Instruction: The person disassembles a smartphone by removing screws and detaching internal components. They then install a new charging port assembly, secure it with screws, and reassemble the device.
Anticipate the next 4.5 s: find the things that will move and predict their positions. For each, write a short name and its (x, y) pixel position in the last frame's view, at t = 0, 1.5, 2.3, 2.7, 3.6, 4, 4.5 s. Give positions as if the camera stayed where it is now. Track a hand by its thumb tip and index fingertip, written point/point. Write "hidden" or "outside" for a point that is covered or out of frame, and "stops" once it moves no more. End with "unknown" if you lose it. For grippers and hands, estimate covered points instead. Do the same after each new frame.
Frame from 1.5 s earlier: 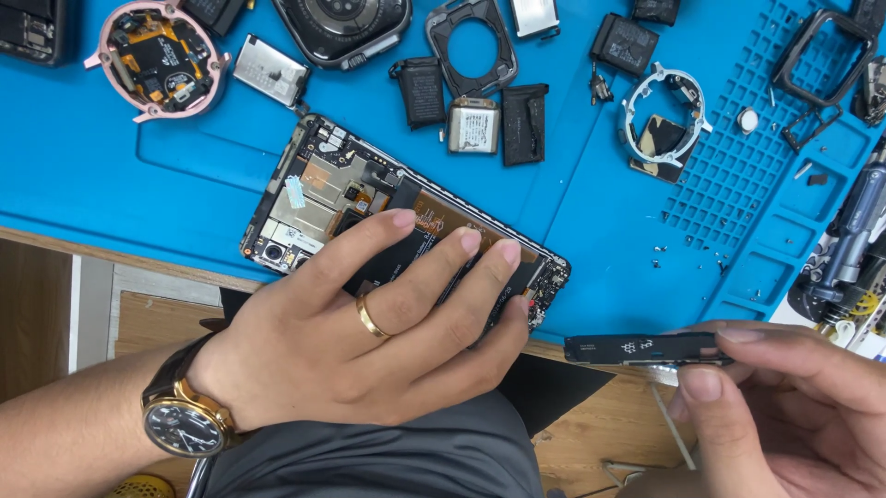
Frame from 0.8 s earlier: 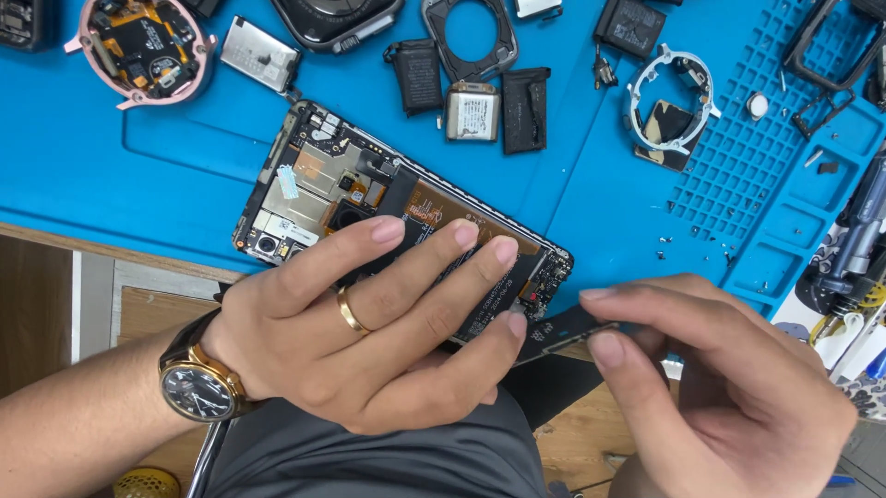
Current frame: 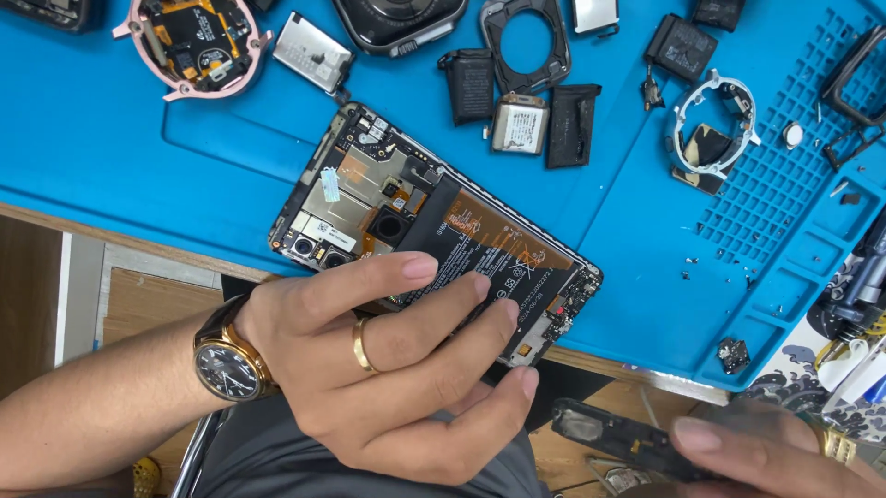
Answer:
smartphone with open back: (435, 234) (424, 237) (424, 236) (440, 247) (499, 313) (484, 267) (503, 274)
black speaker cover module: (630, 439) (558, 314) (565, 305) (572, 307) (637, 393) (590, 307) (606, 308)
left hand: (520, 410)/(525, 378) (480, 414)/(509, 361) (513, 407)/(540, 367) (556, 421)/(563, 374) (557, 402)/(611, 419) (504, 367)/(599, 328) (501, 379)/(634, 341)
right hand: outside/(678, 404) (578, 284)/(605, 256) (609, 323)/(597, 294) (654, 336)/(603, 292) (698, 439)/(665, 397) outside outside

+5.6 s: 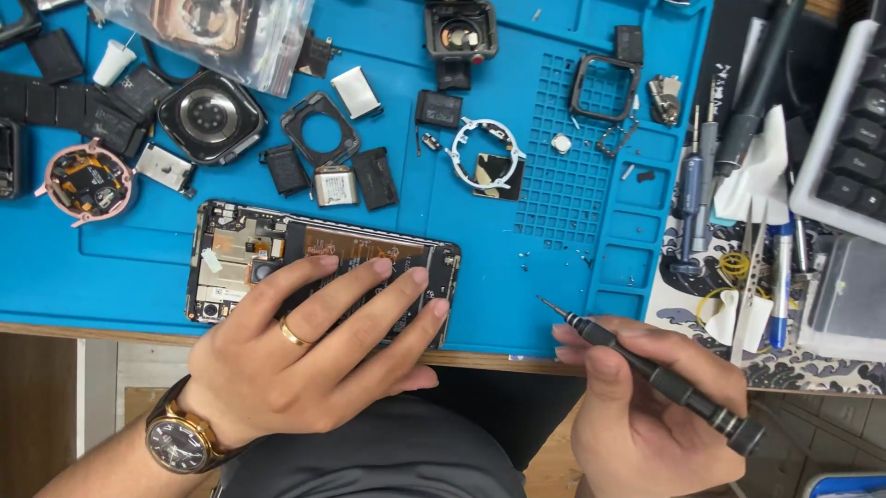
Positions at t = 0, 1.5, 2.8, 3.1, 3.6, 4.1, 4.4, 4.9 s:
black speaker cover module: (440, 284) (425, 273) hidden (438, 266) (437, 278) (440, 275) (443, 276) (432, 272)
black precision screwdriver: (662, 379) (560, 358) (557, 326) (771, 355) (648, 326) (647, 323) (641, 353) (579, 357)
left hand: (447, 378)/(443, 303) (416, 385)/(415, 310) (398, 347)/(409, 317) (424, 370)/(433, 301) (433, 372)/(440, 295) (427, 364)/(442, 298) (434, 382)/(441, 298) (423, 380)/(435, 294)
right hand: (610, 343)/(642, 338) (475, 318)/(524, 316) (511, 345)/(545, 319) (769, 387)/(769, 366) (587, 291)/(611, 293) (586, 295)/(620, 291) (571, 309)/(618, 309) (500, 317)/(565, 308)

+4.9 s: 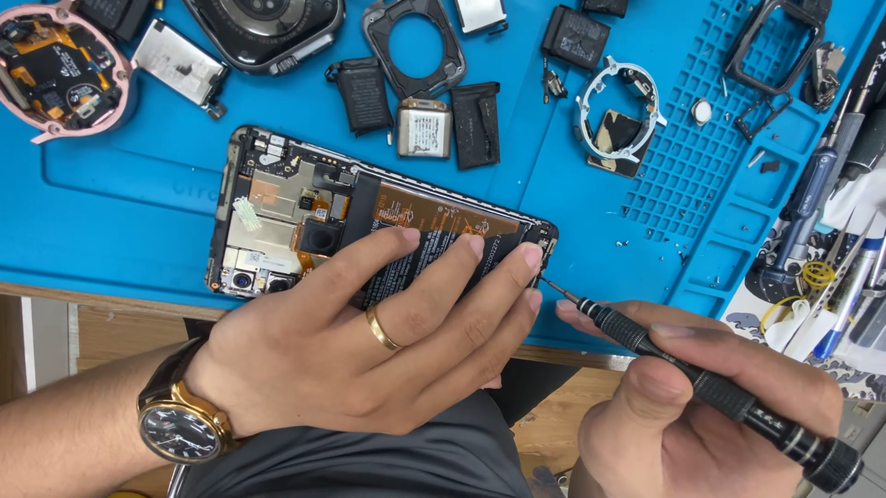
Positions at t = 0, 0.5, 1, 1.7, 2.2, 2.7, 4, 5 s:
black speaker cover module: (534, 260) (533, 259) (534, 266) (522, 271) (531, 269) (532, 278) (520, 301) (500, 306)
black precision screwdriver: (706, 386) (703, 383) (699, 364) (674, 325) (665, 332) (804, 369) (690, 451) (639, 469)
left hand: (512, 392)/(538, 290) (507, 390)/(534, 288) (505, 390)/(527, 291) (500, 391)/(520, 298) (506, 390)/(532, 299) (512, 390)/(528, 353) (479, 390)/(476, 359) (443, 401)/(492, 323)
right hand: (636, 336)/(700, 328) (631, 340)/(695, 325) (595, 348)/(642, 304) (621, 358)/(699, 309) (603, 346)/(668, 326) (794, 407)/(822, 367) (656, 443)/(687, 405) (569, 438)/(591, 420)

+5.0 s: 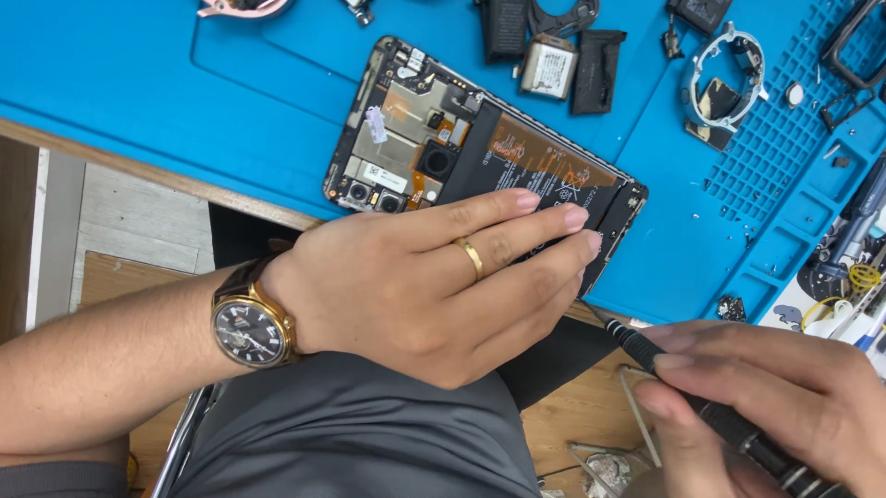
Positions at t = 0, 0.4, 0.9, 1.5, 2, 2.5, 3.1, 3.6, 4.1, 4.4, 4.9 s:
smartphone with open back: (482, 169) (475, 176) (472, 169) (520, 213) (565, 234) hidden (694, 416) (553, 304) (549, 323) (592, 324) (635, 343)
black speaker cover module: (612, 235) (599, 249) (599, 235) (641, 280) (651, 275) hidden hidden hidden hidden hidden hidden
black precision screwdriver: (713, 412) (702, 371) (695, 348) outside outside (824, 289) stops
left hand: (550, 317)/(590, 258) (545, 336)/(582, 272) (542, 330)/(586, 264) (593, 348)/(642, 275) (558, 325)/(697, 210) unknown
right hand: (643, 381)/(667, 365) (637, 401)/(701, 345) (679, 375)/(751, 370) outside (882, 299)/outside (857, 447)/(849, 434) (652, 388)/(663, 403) (604, 367)/(625, 393) (585, 388)/(595, 401) (623, 396)/(630, 409) (691, 430)/(676, 428)

